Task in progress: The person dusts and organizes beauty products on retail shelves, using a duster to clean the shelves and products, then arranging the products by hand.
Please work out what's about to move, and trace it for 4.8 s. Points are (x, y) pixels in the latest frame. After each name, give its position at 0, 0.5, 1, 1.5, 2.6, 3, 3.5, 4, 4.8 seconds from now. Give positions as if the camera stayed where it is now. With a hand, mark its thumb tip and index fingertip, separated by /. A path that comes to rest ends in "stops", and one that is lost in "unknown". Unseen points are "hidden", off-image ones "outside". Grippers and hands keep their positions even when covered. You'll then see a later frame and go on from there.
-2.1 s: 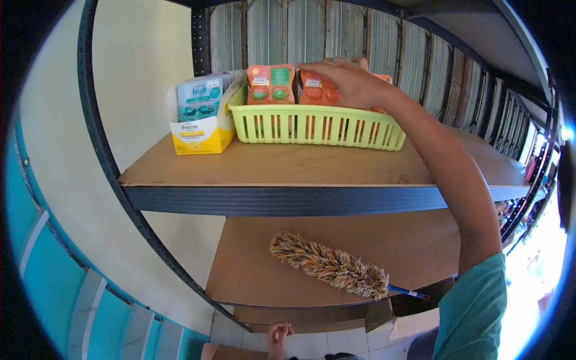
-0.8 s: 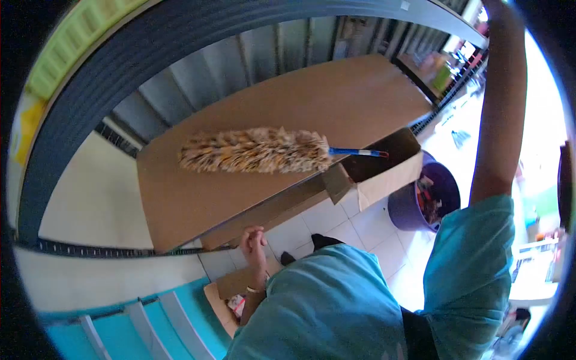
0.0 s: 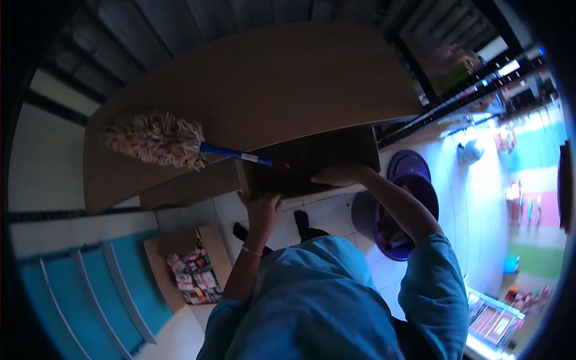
brown fluffy duster with blue handle: (167, 141) (167, 141) (167, 141) (167, 141) (167, 141) (167, 141) (210, 96) (289, 99) (215, 206)
orange blister pack with green capsules: hidden hidden hidden hidden (272, 114) (268, 111) (283, 109) hidden hidden
left hand: (281, 205)/(280, 198) (281, 212)/(279, 206) (280, 205)/(277, 199) (279, 200)/(275, 190) (231, 148)/(219, 134) (201, 173)/(189, 163) (274, 139)/(255, 122) (272, 116)/(245, 103) (177, 245)/(181, 228)
right hand: (317, 185)/(316, 176) (293, 166)/(292, 156) (289, 166)/(286, 155) (284, 164)/(278, 151) (250, 109)/(259, 92) (234, 156)/(234, 129) (299, 170)/(291, 147) (377, 190)/(376, 175) (329, 257)/(324, 252)

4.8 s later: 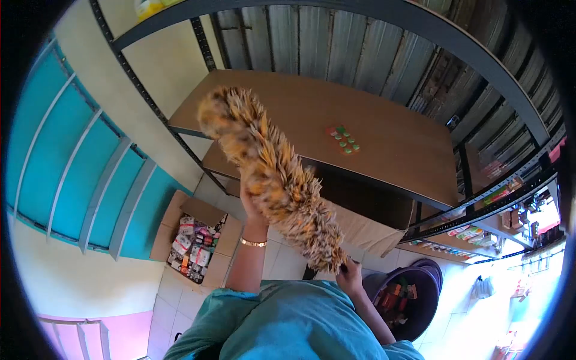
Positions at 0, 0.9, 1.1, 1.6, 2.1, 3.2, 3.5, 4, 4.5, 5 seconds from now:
brown fluffy duster with blue handle: (279, 184) (175, 240) (177, 235) (181, 239) (202, 233) (378, 163) (408, 149) (386, 125) stops
orange blister pack with green capsules: hidden (132, 264) (133, 270) (142, 278) (155, 278) (186, 212) (206, 171) (206, 104) outside outside
left hand: (249, 175)/(261, 167) (137, 265)/(142, 255) (136, 270)/(141, 258) (143, 282)/(146, 270) (149, 277)/(156, 265) (165, 220)/(176, 208) (191, 183)/(200, 170) (187, 118)/(188, 101) (124, 81)/(138, 68) (129, 94)/(135, 88)
right hand: (339, 266)/(338, 259) (224, 314)/(225, 304) (227, 319)/(227, 309) (233, 321)/(232, 315) (247, 328)/(249, 325) (368, 236)/(374, 230) (401, 193)/(410, 185) (265, 92)/(264, 62) unknown

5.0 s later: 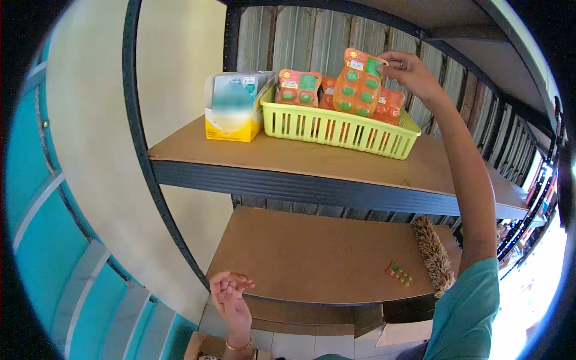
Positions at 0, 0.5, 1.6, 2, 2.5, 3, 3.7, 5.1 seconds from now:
brown fluffy duster with blue handle: (435, 259) (435, 259) (435, 259) (435, 259) (435, 259) (435, 259) (435, 259) (419, 306)
orange blister pack with green capsules: (359, 85) (348, 78) (345, 98) (345, 99) (343, 97) stops
orange blister pack with green capsules: (399, 274) (399, 274) (399, 274) (399, 274) (399, 274) (399, 274) (400, 275) outside
left hand: (228, 289)/(226, 274) (249, 296)/(246, 282) (241, 306)/(237, 295) (268, 300)/(261, 290) (274, 303)/(267, 292) (275, 306)/(270, 295) (363, 304)/(366, 295) outside
right hand: (379, 69)/(377, 65) (368, 60)/(363, 55) (359, 88)/(357, 77) (367, 102)/(365, 72) (356, 114)/(353, 80) (371, 92)/(378, 59) (409, 284)/(412, 275) (423, 346)/(426, 331)

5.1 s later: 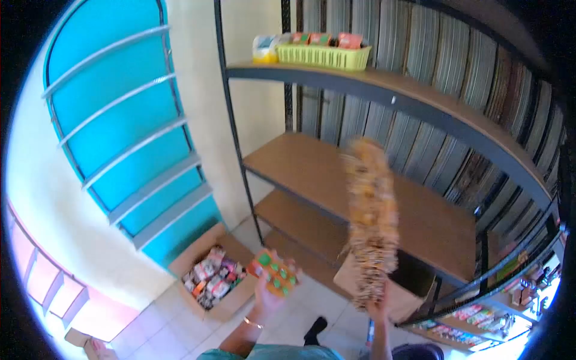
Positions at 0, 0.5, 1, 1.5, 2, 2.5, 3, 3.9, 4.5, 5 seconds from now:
brown fluffy duster with blue handle: (373, 229) (263, 308) (358, 345) outside outside (397, 359) outside (368, 287) (417, 218) (417, 219)
orange blister pack with green capsules: (275, 273) (221, 331) outside outside outside outside outside (318, 308) (320, 234) (344, 172)
left hand: (264, 271)/(277, 256) (215, 337)/(223, 318) outside/(314, 359) outside outside outside outside (310, 317)/(313, 303) (311, 237)/(311, 230) (334, 184)/(338, 170)
right hand: (366, 297)/(378, 280) outside/(283, 345) outside outside outside outside outside (380, 349)/(383, 339) (413, 232)/(422, 219) (367, 166)/(364, 160)

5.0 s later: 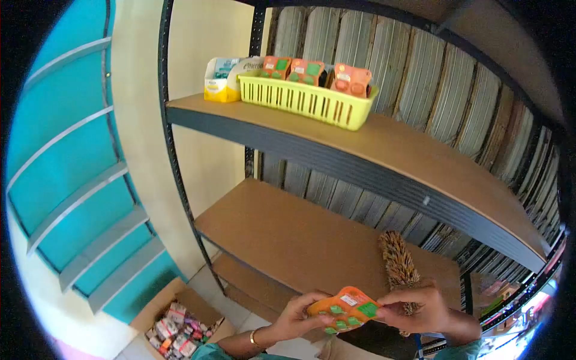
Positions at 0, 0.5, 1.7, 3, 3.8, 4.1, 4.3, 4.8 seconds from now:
orange blister pack with green capsules: (344, 310) (323, 46) (335, 77) (358, 87) hidden hidden hidden hidden
open brown cardboard box: (373, 342) (373, 342) (373, 342) (373, 342) (373, 342) (369, 349) (368, 348) (365, 356)
left hand: (328, 323)/(331, 297) (217, 231)/(211, 212) (218, 236)/(212, 215) outside outside outside outside/(393, 350) outside
right hand: (381, 314)/(378, 303) (367, 31)/(366, 29) (362, 72)/(363, 70) unknown

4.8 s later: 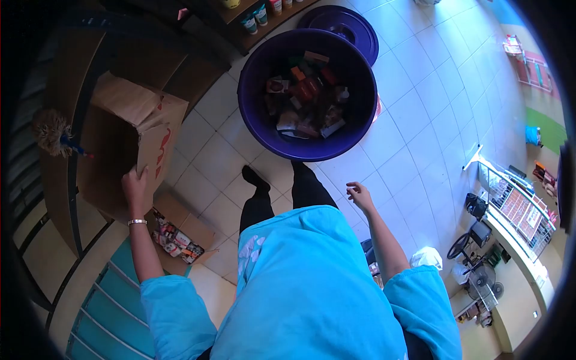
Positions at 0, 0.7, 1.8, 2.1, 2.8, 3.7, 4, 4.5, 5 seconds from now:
open brown cardboard box: (128, 144) (197, 185) (246, 245) (250, 217) (247, 172) stops
pink pump bottle: hidden hidden hidden hidden (325, 115) (351, 106) (407, 154) (349, 308) (327, 340)
left hand: (146, 168)/(140, 165) (228, 225)/(225, 221) (279, 253)/(279, 253) (278, 216)/(277, 218) (282, 165)/(273, 159) (326, 156)/(316, 140) (397, 182)/(392, 138) (370, 317)/(343, 276) (305, 345)/(305, 326)
right hand: (348, 189)/(347, 185) (326, 172)/(323, 170) (331, 245)/(328, 229) (363, 181)/(361, 170) (328, 118)/(323, 111) (367, 111)/(353, 103) (419, 179)/(409, 168) outside (367, 342)/(345, 331)

